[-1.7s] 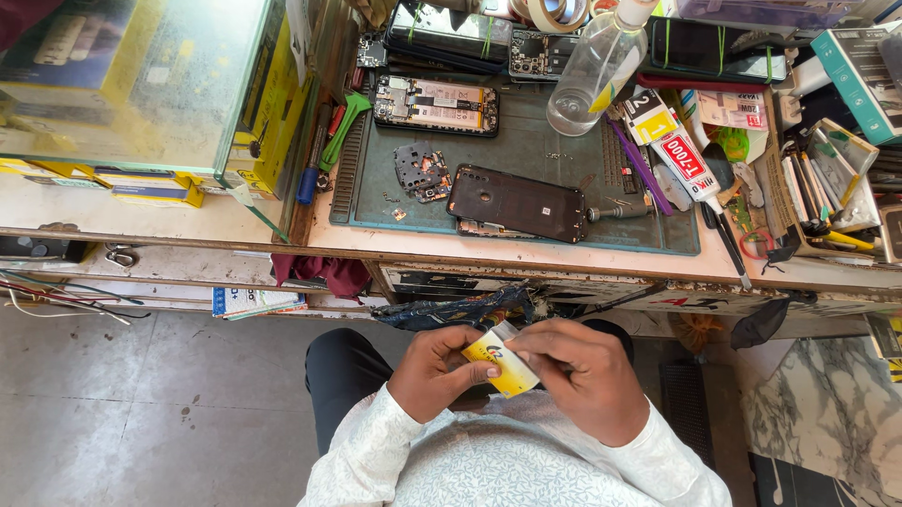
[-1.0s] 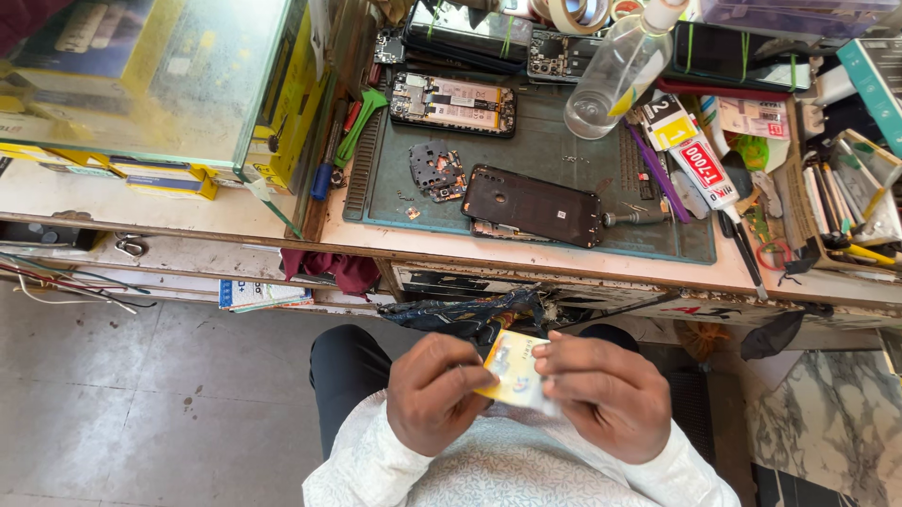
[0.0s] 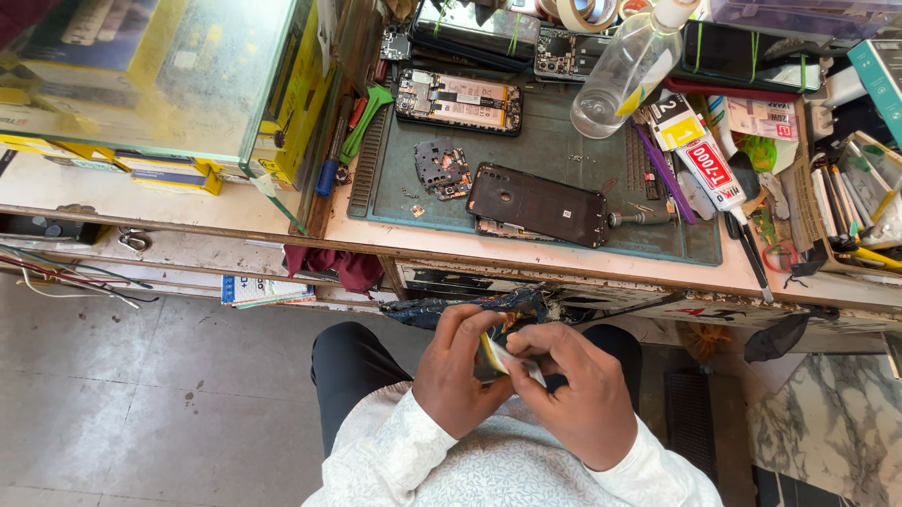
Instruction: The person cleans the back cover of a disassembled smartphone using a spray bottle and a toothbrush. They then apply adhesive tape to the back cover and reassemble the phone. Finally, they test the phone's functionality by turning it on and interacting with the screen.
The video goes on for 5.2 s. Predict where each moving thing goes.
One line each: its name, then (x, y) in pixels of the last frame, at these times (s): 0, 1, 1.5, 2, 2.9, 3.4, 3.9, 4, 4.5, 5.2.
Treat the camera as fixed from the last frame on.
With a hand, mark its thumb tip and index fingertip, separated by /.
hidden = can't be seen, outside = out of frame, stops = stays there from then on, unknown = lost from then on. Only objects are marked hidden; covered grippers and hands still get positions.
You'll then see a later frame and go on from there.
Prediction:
small yellow and white plastic packet: (498, 355) (478, 346) (463, 335) (470, 337) (480, 353) (475, 338) (504, 354) (516, 353) (510, 336) (487, 336)
left hand: (518, 375)/(497, 312) (484, 375)/(464, 299) (472, 367)/(451, 293) (481, 364)/(468, 295) (498, 380)/(493, 306) (495, 369)/(481, 305) (487, 379)/(512, 324) (491, 364)/(508, 329) (489, 366)/(519, 297) (481, 375)/(494, 301)
right hand: (509, 364)/(517, 338) (507, 336)/(503, 321) (496, 338)/(492, 315) (500, 342)/(483, 334) (499, 364)/(494, 341) (504, 346)/(500, 339) (546, 304)/(503, 312) (545, 303)/(505, 307) (565, 301)/(516, 303) (524, 334)/(505, 315)

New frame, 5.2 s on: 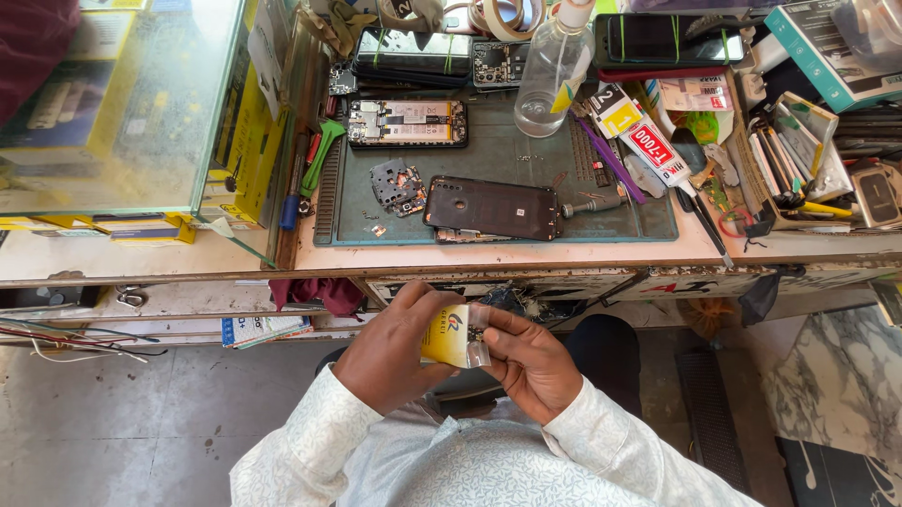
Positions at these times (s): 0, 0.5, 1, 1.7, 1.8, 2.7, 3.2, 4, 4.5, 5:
bunch of tiny metal parts: (476, 334) (477, 334) (484, 326) (480, 324) (480, 324) (490, 316) (482, 321) (482, 329) stops
left hand: (452, 373)/(455, 301) (452, 375)/(452, 302) (457, 377)/(451, 304) (457, 371)/(441, 301) (457, 373)/(442, 302) (463, 372)/(436, 302) (469, 379)/(442, 315) (467, 375)/(435, 317) (467, 373)/(436, 317) (481, 383)/(446, 324)
right hand: (494, 329)/(476, 314) (504, 325)/(486, 310) (508, 316)/(491, 302) (509, 324)/(486, 298) (505, 322)/(487, 297) (511, 318)/(499, 289) (504, 325)/(494, 295) (500, 328)/(481, 304) stops

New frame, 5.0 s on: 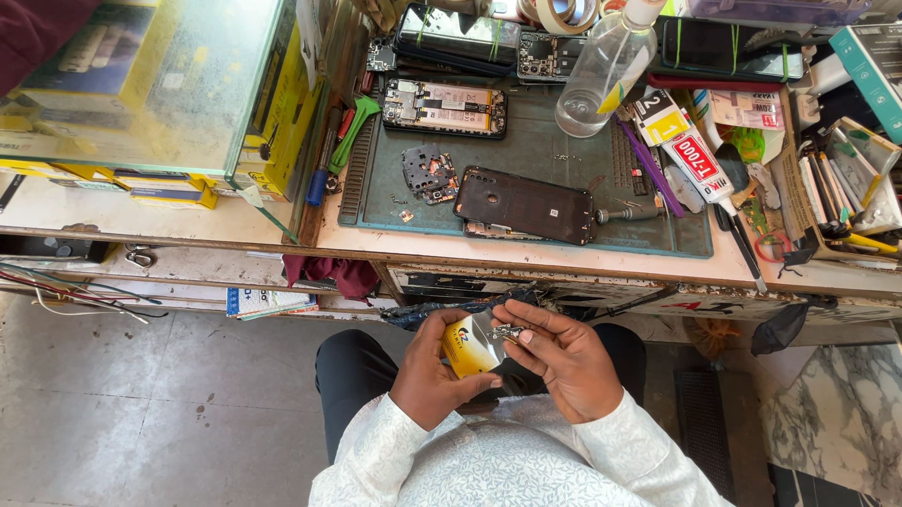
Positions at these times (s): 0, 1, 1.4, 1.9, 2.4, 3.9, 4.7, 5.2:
small yellow and white plastic packet: (471, 345) (472, 353) (472, 353) (472, 352) (472, 352) (481, 347) (487, 344) (494, 342)
left hand: (500, 383)/(469, 319) (492, 340)/(483, 342) (490, 338)/(485, 342) (488, 335)/(486, 338) (488, 336)/(483, 336) (494, 338)/(489, 334) (515, 371)/(491, 326) (520, 372)/(500, 319)

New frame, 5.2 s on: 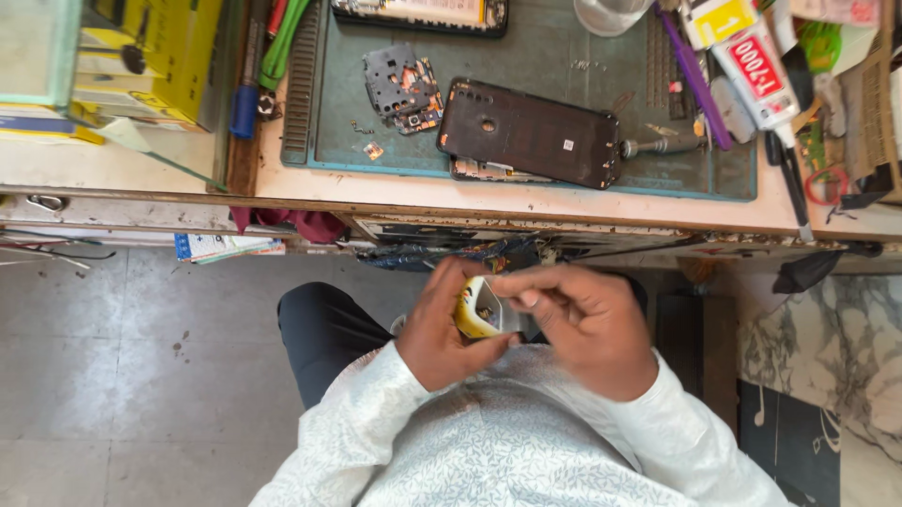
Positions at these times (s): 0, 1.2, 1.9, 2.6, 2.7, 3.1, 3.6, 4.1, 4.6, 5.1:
small yellow and white plastic packet: (482, 310) (414, 447) (404, 498) (389, 460) (394, 455) (412, 436) (431, 414) (425, 270) (468, 204) (486, 168)
bunch of tiny metal parts: (486, 313) (408, 435) (400, 497) hidden hidden hidden hidden hidden hidden hidden
left hand: (513, 344)/(488, 282) (457, 471)/(421, 382) (409, 452)/(390, 443) (402, 452)/(381, 424) (410, 454)/(392, 428) (446, 417)/(431, 398) (442, 398)/(429, 360) (475, 294)/(409, 176) (549, 192)/(459, 38) (516, 105)/(497, 47)
right hand: (531, 295)/(510, 281) (519, 347)/(513, 349) (522, 298)/(536, 301) (517, 288)/(530, 296) (492, 315)/(509, 323) (514, 393)/(517, 409) (556, 164)/(587, 174) (595, 122)/(562, 49) (630, 45)/outside (594, 61)/outside

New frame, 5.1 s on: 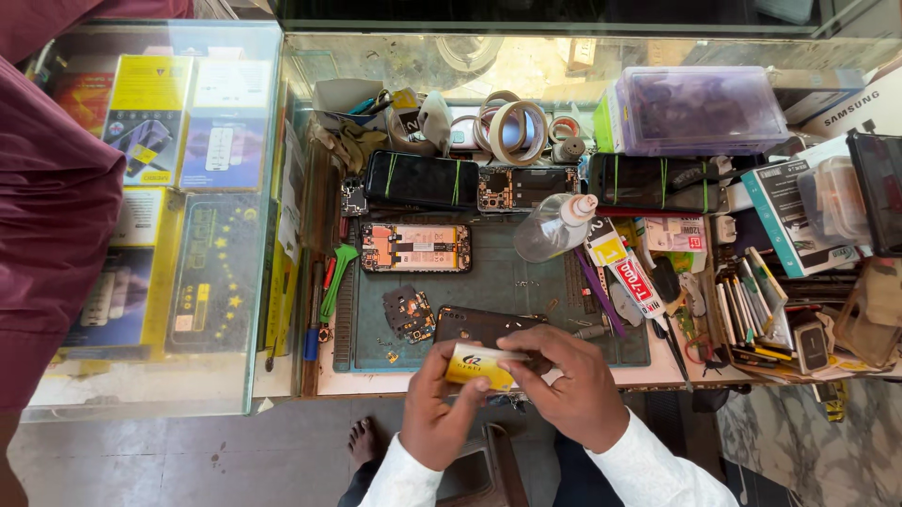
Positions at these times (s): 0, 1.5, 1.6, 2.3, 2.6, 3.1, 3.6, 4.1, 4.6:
small yellow and white plastic packet: (482, 368) (441, 172) (420, 192) stops
single tiny metal connector: hidden (572, 318) (591, 310) hidden hidden hidden hidden hidden hidden
left hand: (486, 380)/(476, 348) (442, 143)/(414, 119) (499, 287)/(492, 289) (511, 440)/(506, 432) (510, 449)/(506, 436) (511, 454)/(509, 433) (478, 464)/(473, 435) (488, 471)/(481, 437) (481, 488)/(474, 454)
right hand: (511, 366)/(507, 342) (591, 323)/(582, 313) (611, 317)/(605, 307) (584, 323)/(584, 316) (566, 329)/(566, 320) (562, 334)/(560, 324) (540, 347)/(528, 339) (540, 357)/(539, 348) (549, 362)/(551, 356)

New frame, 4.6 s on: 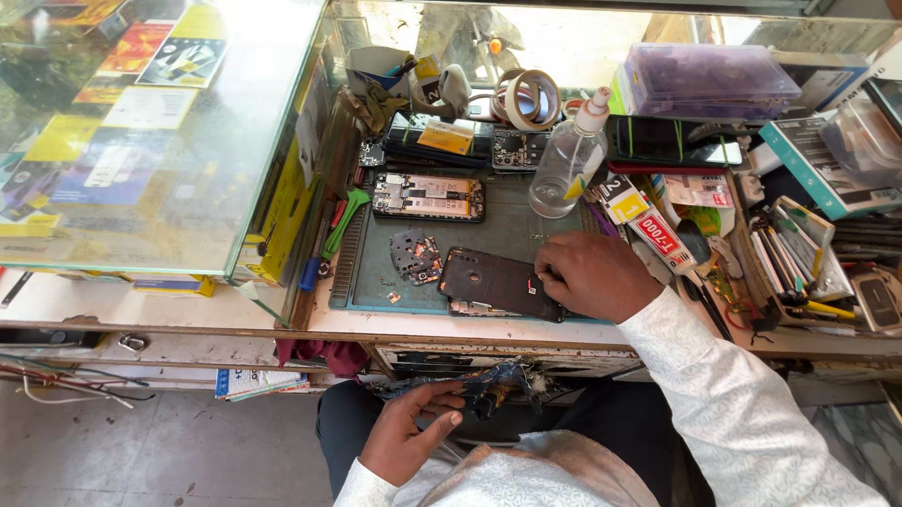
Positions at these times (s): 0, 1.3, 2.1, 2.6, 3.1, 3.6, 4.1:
single tiny metal connector: hidden hidden (532, 273) (529, 284) (525, 280) (509, 296) (500, 295)
left hand: (459, 416)/(457, 386) (458, 286)/(458, 279) (444, 274)/(444, 268) (443, 276)/(442, 267) (449, 280)/(445, 267) (494, 303)/(485, 294) (492, 299)/(489, 292)
right hand: (548, 281)/(550, 274) (536, 242)/(540, 237) (546, 258)/(548, 253) (535, 284)/(541, 276) (535, 286)/(542, 280) (515, 303)/(524, 289) (507, 300)/(513, 288)

